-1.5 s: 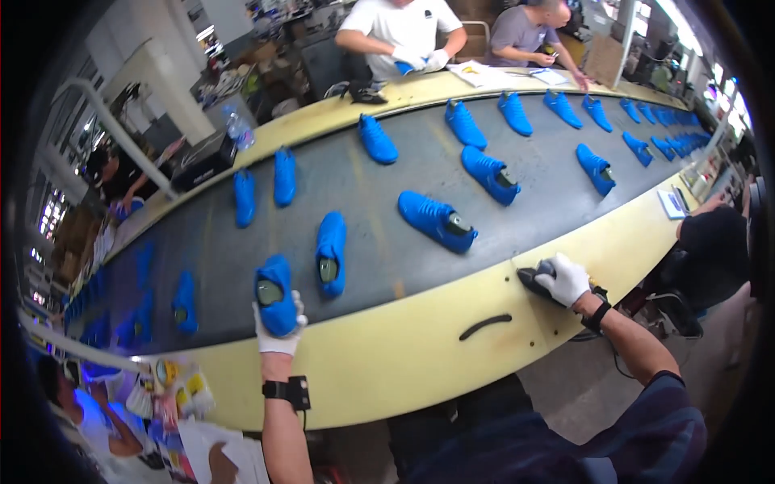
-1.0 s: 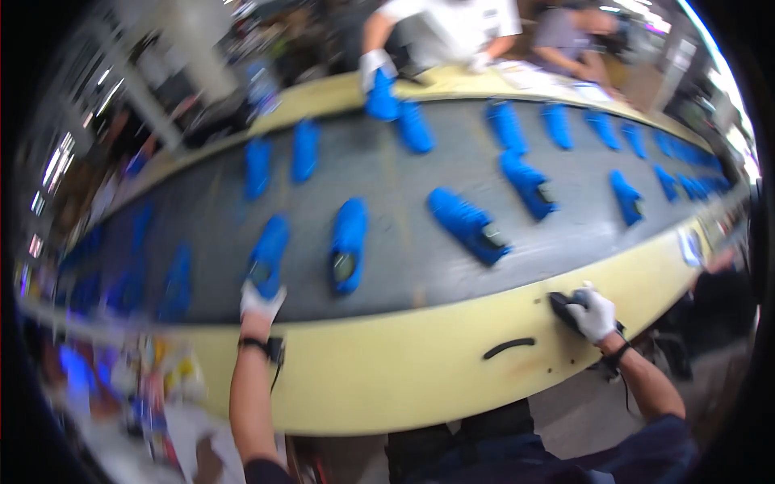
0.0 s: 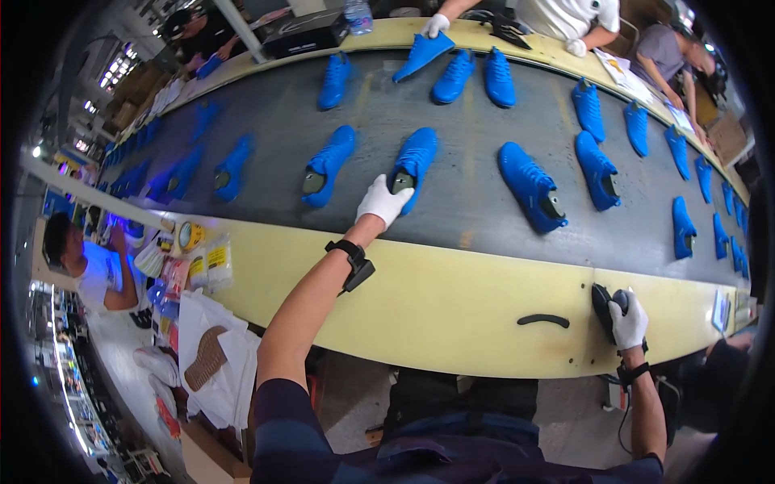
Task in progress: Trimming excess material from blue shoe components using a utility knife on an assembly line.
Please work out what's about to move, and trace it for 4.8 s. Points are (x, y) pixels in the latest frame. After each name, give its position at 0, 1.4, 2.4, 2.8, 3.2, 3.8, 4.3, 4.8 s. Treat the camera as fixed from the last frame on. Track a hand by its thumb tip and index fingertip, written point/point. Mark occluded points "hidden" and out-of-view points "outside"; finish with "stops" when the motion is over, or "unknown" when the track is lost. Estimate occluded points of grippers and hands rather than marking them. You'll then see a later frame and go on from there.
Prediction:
blue sneaker on a last: (412, 167) (535, 306) (542, 317) (542, 322) (545, 324) (528, 322) (549, 338) (544, 341)
small black corded iron: (609, 315) (637, 328) stops
left hand: (413, 191)/(385, 175) (501, 345)/(487, 321) (516, 343)/(507, 331) (510, 351)/(502, 316) (522, 358)/(515, 326) (517, 331)/(505, 307) (531, 393)/(523, 339) (507, 388)/(512, 336)
right hand: (615, 304)/(624, 293) (499, 341)/(504, 320) (519, 352)/(525, 348) (519, 389)/(524, 364) (531, 379)/(529, 369) (531, 358)/(529, 346) (532, 380)/(528, 366) (646, 310)/(652, 303)

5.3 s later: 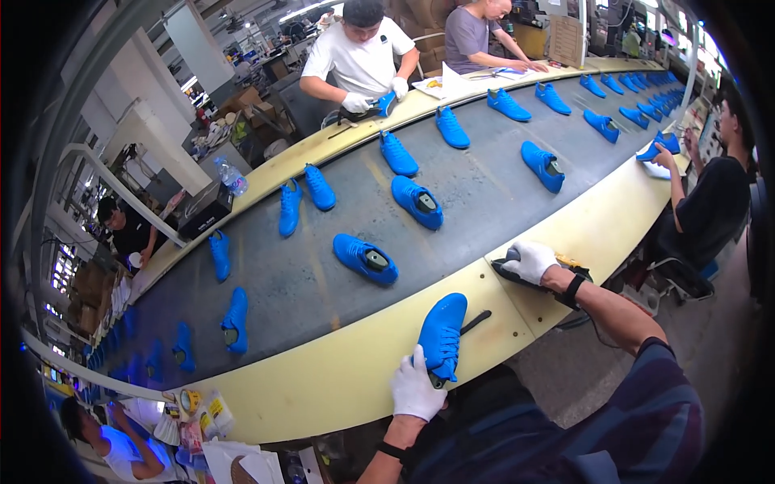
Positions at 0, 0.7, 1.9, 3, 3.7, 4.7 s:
blue sneaker on a last: (442, 338) (438, 337) (436, 339) (434, 345) (408, 381) (399, 364)
small black corded iron: (530, 271) (472, 318) (478, 306) (517, 272) (527, 265) (514, 273)
left hand: (440, 385)/(413, 346) (438, 385)/(414, 347) (444, 384)/(416, 345) (443, 380)/(420, 360) (381, 390)/(418, 378) (432, 395)/(386, 385)
right hand: (504, 264)/(513, 255) (454, 327)/(469, 314) (460, 323)/(474, 309) (497, 281)/(508, 270) (498, 255)/(508, 248) (488, 274)/(497, 265)

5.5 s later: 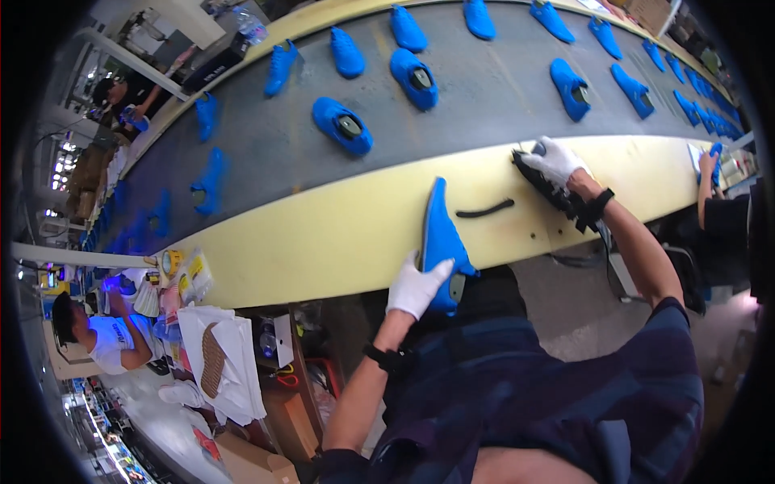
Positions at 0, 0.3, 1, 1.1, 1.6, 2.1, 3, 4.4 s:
blue sneaker on a last: (443, 246) (435, 233) (439, 216) (435, 215) (380, 230) (258, 148) stops
blue sneaker on a last: (341, 125) (341, 125) (341, 125) (341, 125) (341, 125) (341, 125) (343, 101) (448, 190)
small black corded iron: (545, 179) (552, 187) (539, 208) (524, 219) (552, 179) (555, 171) (564, 169) (592, 187)
left hand: (450, 262)/(417, 252) (409, 211)/(445, 233) (407, 194)/(456, 209) (405, 196)/(454, 211) (362, 239)/(408, 244) (246, 173)/(279, 159) (344, 133)/(351, 138) (453, 247)/(425, 222)
right hand: (525, 157)/(540, 156) (537, 183)/(548, 182) (519, 230)/(542, 212) (510, 255)/(535, 231) (536, 170)/(551, 161) (554, 160)/(562, 158) (560, 158)/(566, 154) (452, 234)/(453, 226)

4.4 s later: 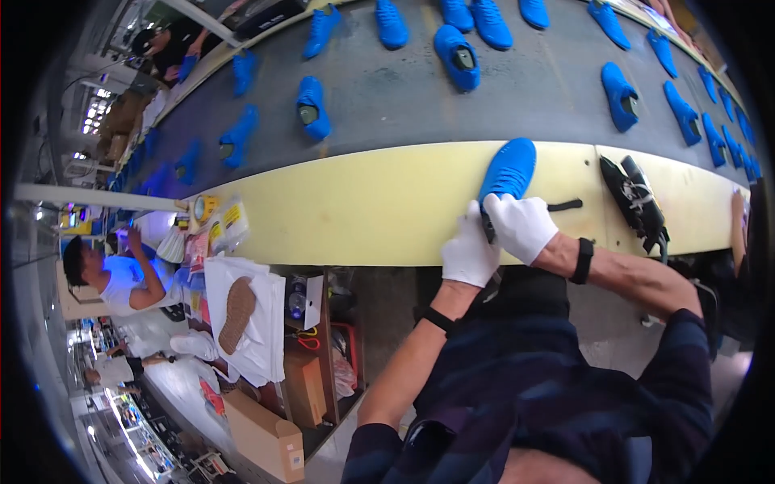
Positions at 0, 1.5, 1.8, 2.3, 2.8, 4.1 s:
blue sneaker on a last: (506, 179) (484, 193) (488, 192) (485, 191) (484, 193) (494, 192)
small black corded iron: (633, 202) (524, 216) (527, 196) (532, 211) (533, 226) (586, 188)
left hand: (493, 234)/(471, 205) (478, 228)/(479, 233) (479, 230)/(479, 238) (478, 229)/(474, 233) (475, 227)/(473, 231) (479, 230)/(461, 223)
right hand: (496, 222)/(498, 214) (496, 227)/(510, 212) (499, 203)/(516, 200) (507, 217)/(526, 212) (514, 238)/(528, 226) (548, 191)/(562, 186)

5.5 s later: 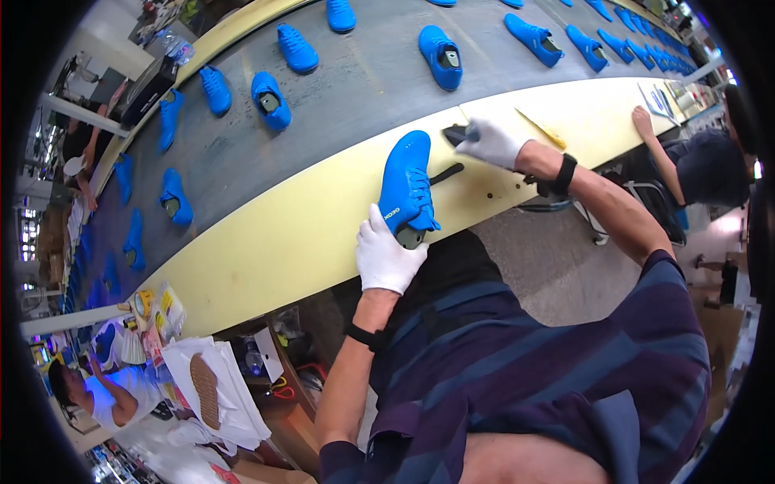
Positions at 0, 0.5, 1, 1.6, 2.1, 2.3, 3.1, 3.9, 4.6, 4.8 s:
blue sneaker on a last: (407, 188) (393, 201) (396, 166) (379, 154) (208, 159) (198, 159) (203, 164) stops
blue sneaker on a last: (270, 100) (270, 100) (270, 100) (270, 100) (270, 100) (270, 100) (282, 68) (422, 168) (409, 151) (411, 157)
small black corded iron: (481, 145) (498, 135) (504, 143) (454, 129) (518, 138) (515, 138) (516, 140) (535, 136) stops
left hand: (410, 245)/(366, 213) (375, 221)/(397, 223) (362, 165)/(407, 158) (362, 142)/(396, 147) (202, 181)/(235, 168) (192, 191)/(223, 188) (281, 120)/(275, 128) (404, 224)/(385, 213) (412, 213)/(385, 196) (417, 213)/(386, 196)
right hand: (451, 154)/(463, 144) (470, 115)/(483, 110) (481, 140)/(494, 137) (437, 149)/(457, 127) (499, 117)/(506, 109) (498, 118)/(505, 110) (498, 120)/(510, 114) (399, 216)/(395, 198) (415, 205)/(411, 194) (431, 201)/(427, 187)

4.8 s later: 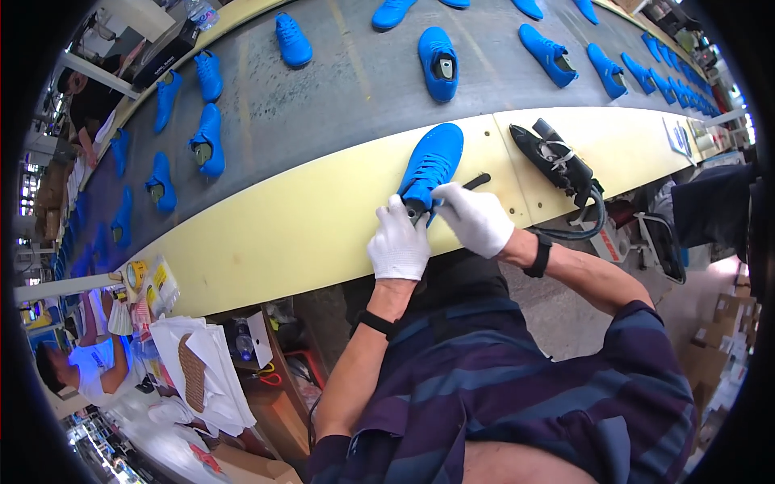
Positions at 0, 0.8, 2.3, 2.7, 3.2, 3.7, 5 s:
blue sneaker on a last: (430, 169) (431, 158) (439, 160) (433, 171) (462, 188) (467, 187) (434, 176)
small black corded iron: (552, 159) (552, 159) (552, 159) (552, 159) (552, 159) (543, 155) (537, 155)
left hand: (423, 219)/(394, 197) (418, 215)/(398, 200) (429, 206)/(418, 167) (423, 209)/(395, 164) (461, 247)/(437, 192) (466, 245)/(426, 193) (398, 176)/(449, 183)
right hand: (439, 210)/(438, 196) (417, 201)/(415, 189) (461, 218)/(439, 203) (470, 229)/(468, 222) (471, 218)/(473, 211) (527, 133)/(532, 129) (519, 139)/(524, 142)

